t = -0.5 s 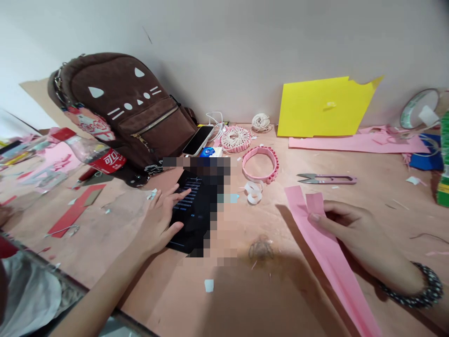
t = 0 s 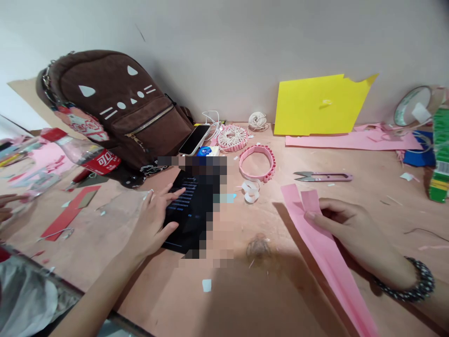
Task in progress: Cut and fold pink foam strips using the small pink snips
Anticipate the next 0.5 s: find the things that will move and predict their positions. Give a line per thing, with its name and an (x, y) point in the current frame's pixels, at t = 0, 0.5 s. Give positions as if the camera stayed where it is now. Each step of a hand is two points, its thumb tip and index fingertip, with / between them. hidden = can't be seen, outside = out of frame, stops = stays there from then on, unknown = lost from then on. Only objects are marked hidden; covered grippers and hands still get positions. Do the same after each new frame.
left hand: (178, 222)/(179, 199) (175, 251)/(185, 224)

